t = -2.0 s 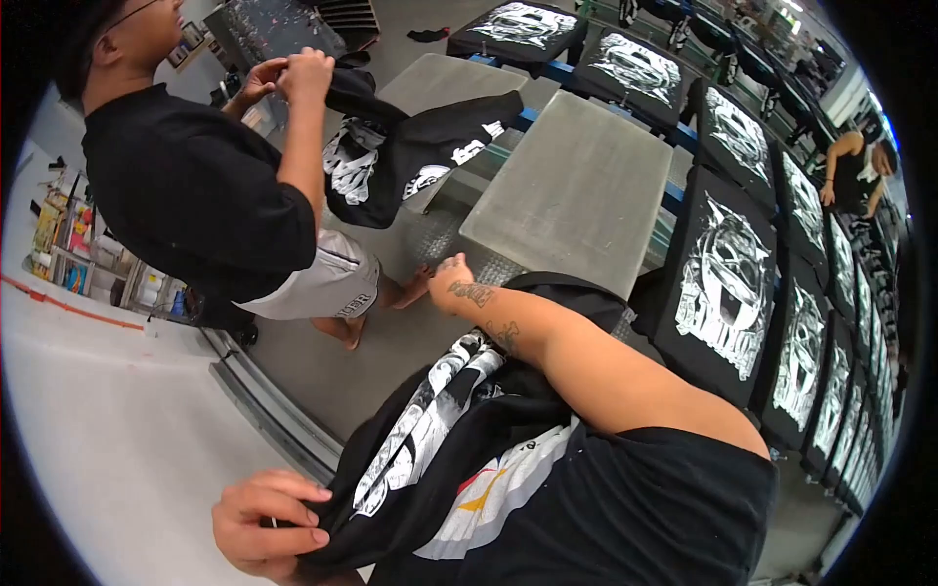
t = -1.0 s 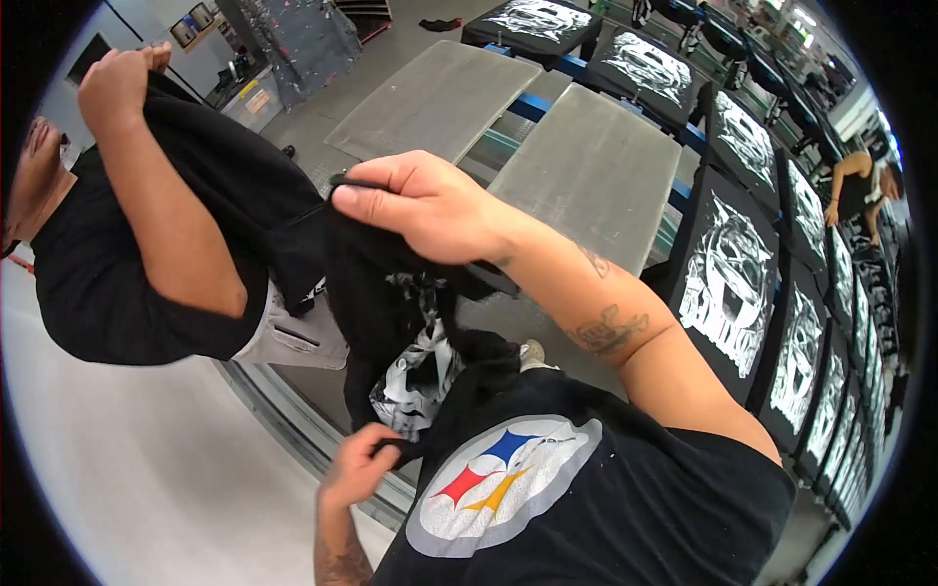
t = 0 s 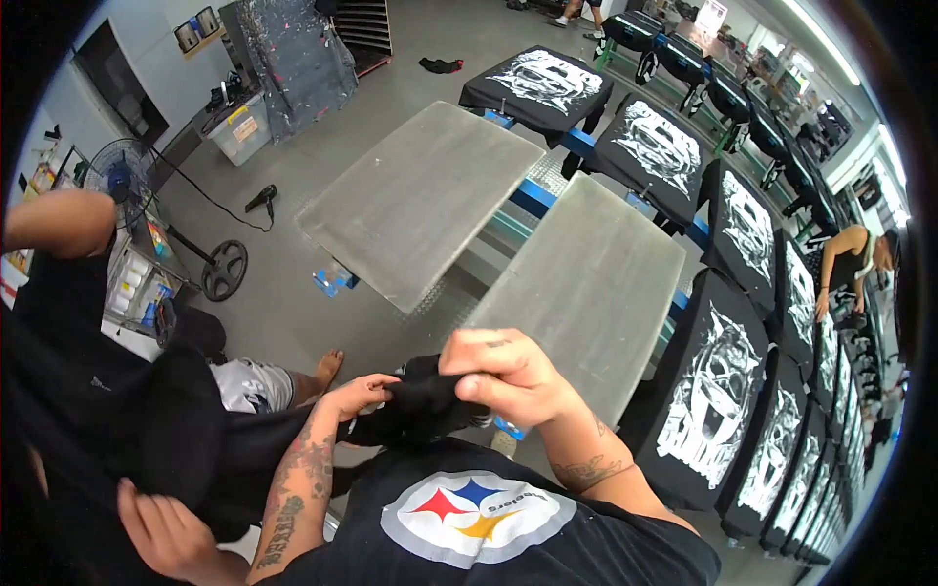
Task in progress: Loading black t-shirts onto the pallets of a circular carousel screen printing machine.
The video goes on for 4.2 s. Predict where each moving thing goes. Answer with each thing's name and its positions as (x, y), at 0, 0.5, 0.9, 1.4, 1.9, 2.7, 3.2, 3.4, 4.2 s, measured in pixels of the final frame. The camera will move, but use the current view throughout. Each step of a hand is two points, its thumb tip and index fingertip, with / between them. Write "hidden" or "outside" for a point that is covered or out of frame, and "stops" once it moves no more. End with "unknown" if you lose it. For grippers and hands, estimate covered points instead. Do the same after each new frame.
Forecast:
black t-shirt with white print: (418, 403) (374, 287) (375, 240) (370, 256) (390, 351) (342, 354) (328, 332) (320, 333) (358, 308)
small scraper blade: hidden hidden hidden hidden hidden hidden (418, 155) (418, 149) (362, 272)
left hand: (393, 397)/(401, 388) (336, 362)/(334, 368) (316, 316)/(311, 320) (286, 304)/(283, 307) (319, 250)/(321, 253) (411, 161)/(423, 159) (414, 156)/(417, 156) (411, 149)/(415, 151) (355, 249)/(364, 261)
right hand: (455, 392)/(448, 384) (473, 357)/(455, 362) (403, 242)/(403, 266) (388, 234)/(391, 264) (415, 342)/(422, 364) (334, 357)/(324, 372) (319, 337)/(315, 355) (333, 338)/(326, 356) (350, 317)/(379, 314)

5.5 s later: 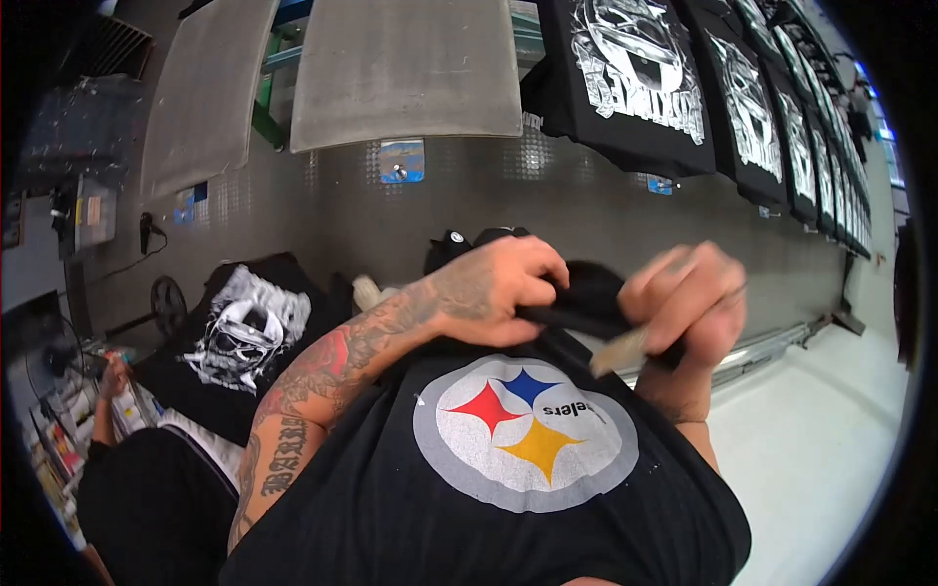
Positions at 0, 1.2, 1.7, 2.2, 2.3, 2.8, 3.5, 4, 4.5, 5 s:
black t-shirt with white print: (564, 300) (406, 284) (352, 339) (309, 375) (318, 397) (318, 375) (318, 346) (331, 365) (363, 408) (395, 426)
small scraper blade: (619, 353) (590, 161) (538, 115) (481, 67) (474, 66) hidden hidden hidden hidden hidden
left hand: (530, 329)/(536, 308) (192, 347)/(182, 328) (214, 533)/(189, 501) outside/(155, 525) outside/(183, 555) unknown
right hand: (729, 342)/(660, 337) (656, 117)/(613, 127) (515, 76)/(517, 99) (490, 72)/(483, 65) (487, 70)/(479, 62) (481, 71)/(467, 61) (477, 47)/(455, 39) (417, 59)/(393, 53) (374, 46)/(355, 40) (324, 57)/(308, 60)

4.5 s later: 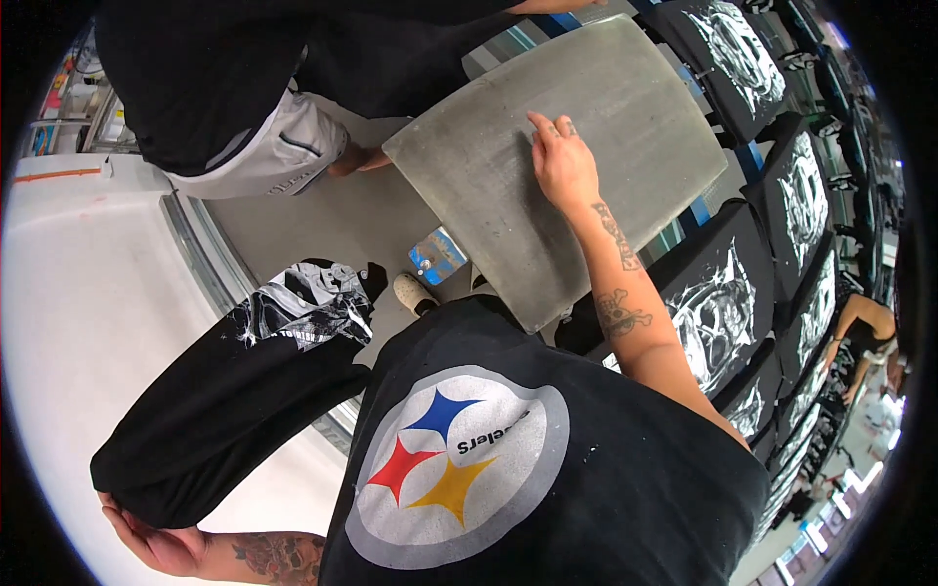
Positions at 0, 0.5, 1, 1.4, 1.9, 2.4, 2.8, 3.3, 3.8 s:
black t-shirt with white print: (242, 384) (252, 408) (246, 390) (248, 391) (249, 389) (241, 386) (233, 388) (231, 393) (222, 392)
small scraper blade: hidden hidden hidden hidden hidden hidden (654, 129) (651, 116) (697, 203)
left hand: (115, 515)/(103, 481) (131, 525)/(121, 495) (120, 502)/(113, 473) (127, 522)/(118, 493) (128, 506)/(117, 480) (106, 494)/(92, 461) (129, 536)/(95, 487) (117, 552)/(85, 500) unknown
right hand: (538, 141)/(534, 116) (501, 91)/(490, 76) (503, 186)/(483, 162) (498, 199)/(477, 176) (506, 181)/(489, 157) (503, 156)/(488, 128) (660, 141)/(660, 124) (655, 125)/(655, 110) (698, 212)/(701, 196)

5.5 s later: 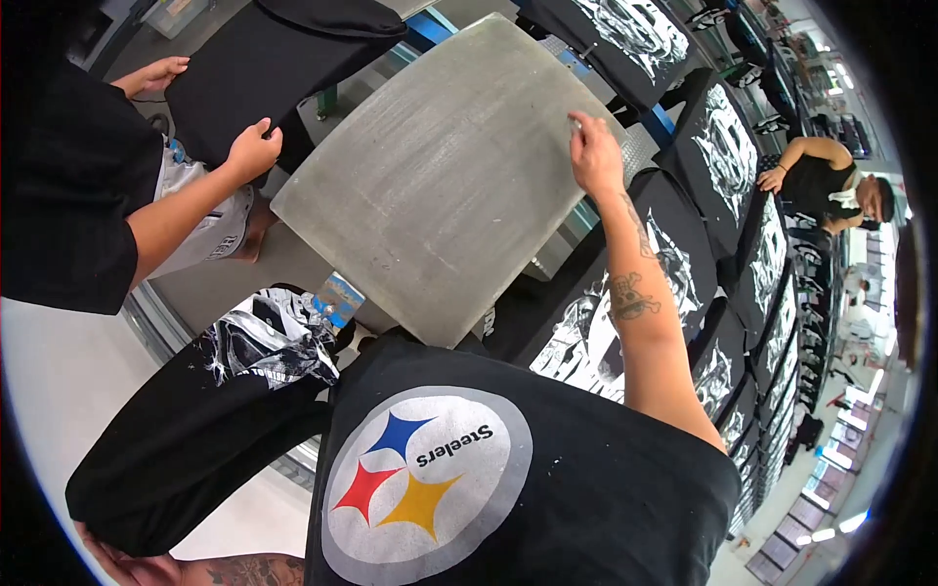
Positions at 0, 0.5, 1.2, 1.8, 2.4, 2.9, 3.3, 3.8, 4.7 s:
black t-shirt with white print: (205, 418) (202, 417) (201, 412) (200, 399) (206, 426) (196, 453) (186, 434) (166, 405) (348, 336)
small scraper blade: (575, 126) (534, 121) (575, 163) (565, 199) hidden hidden hidden hidden hidden
right hand: (576, 126)/(572, 110) (539, 129)/(533, 113) (580, 170)/(578, 152) (573, 209)/(572, 187) (564, 218)/(563, 200) (546, 224)/(544, 205) (439, 416)/(441, 420) (305, 441)/(292, 425) (455, 394)/(464, 390)

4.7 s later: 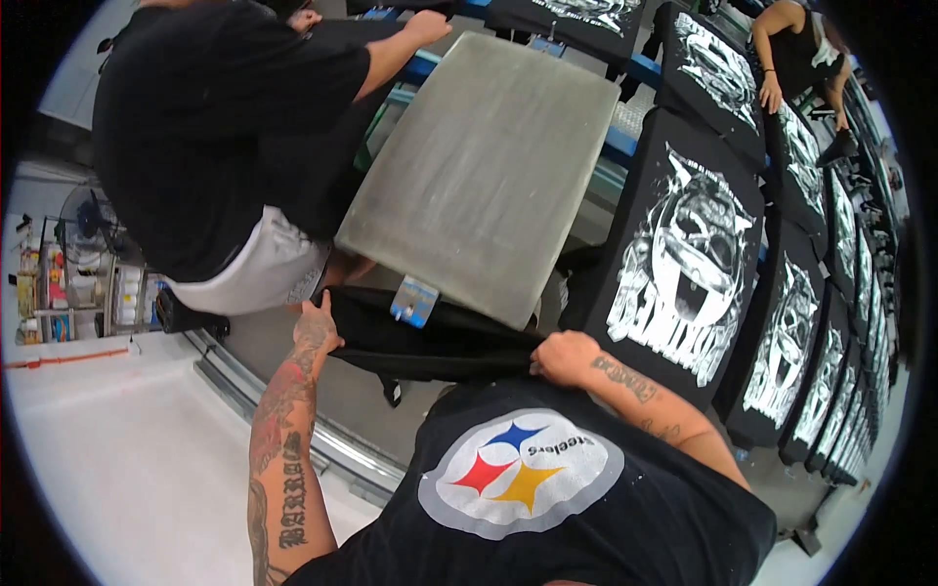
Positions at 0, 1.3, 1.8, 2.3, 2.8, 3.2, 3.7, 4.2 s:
black t-shirt with white print: (425, 349) (488, 186) (501, 168) (504, 167) (497, 163) (496, 170) stops
left hand: (335, 330)/(317, 290) (443, 54)/(443, 50) (488, 38)/(480, 33) (501, 34)/(495, 21) (489, 323)/(479, 361) (518, 346)/(503, 384) (532, 360)/(530, 370) (544, 350)/(539, 355)
right hand: (536, 371)/(544, 366) (606, 107)/(614, 101) (628, 101)/(636, 109) (626, 92)/(640, 98) (624, 86)/(627, 95) (625, 73)/(629, 81) (659, 101)/(663, 94) (721, 374)/(723, 380)

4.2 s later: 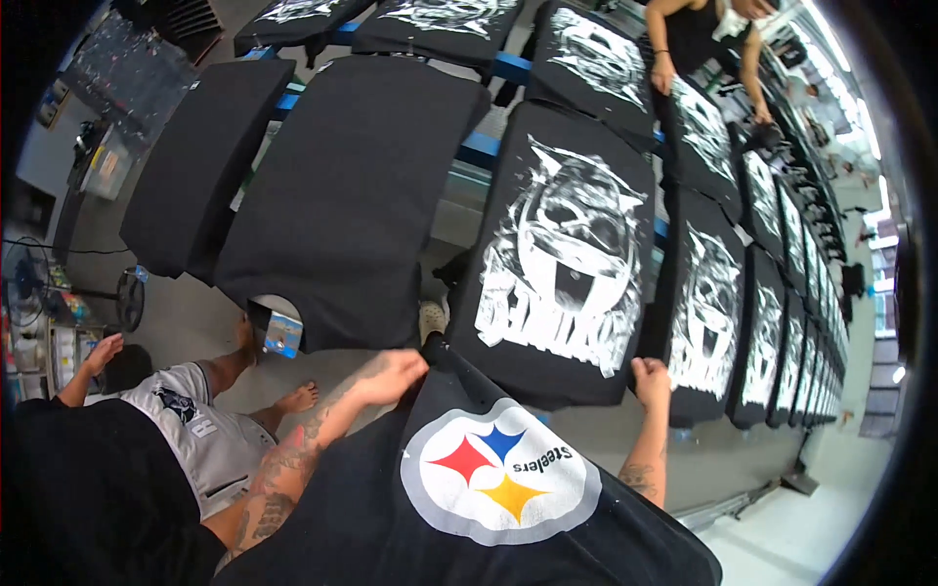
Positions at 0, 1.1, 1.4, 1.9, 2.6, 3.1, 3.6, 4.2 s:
black t-shirt with white print: (560, 252) (559, 270) (556, 267) (564, 264) (562, 384) (541, 419) (526, 542) (555, 530)
left hand: (423, 365)/(421, 371) (484, 306)/(467, 295) (437, 301)/(430, 304) (497, 299)/(469, 308) (516, 496)/(494, 506) (535, 567)/(528, 552) outside (488, 523)/(469, 505)
right hand: (636, 357)/(640, 362) (608, 384)/(617, 393) (616, 392)/(618, 398) (604, 383)/(619, 386) (606, 441)/(613, 438) (486, 290)/(493, 270) (495, 517)/(489, 505) outside

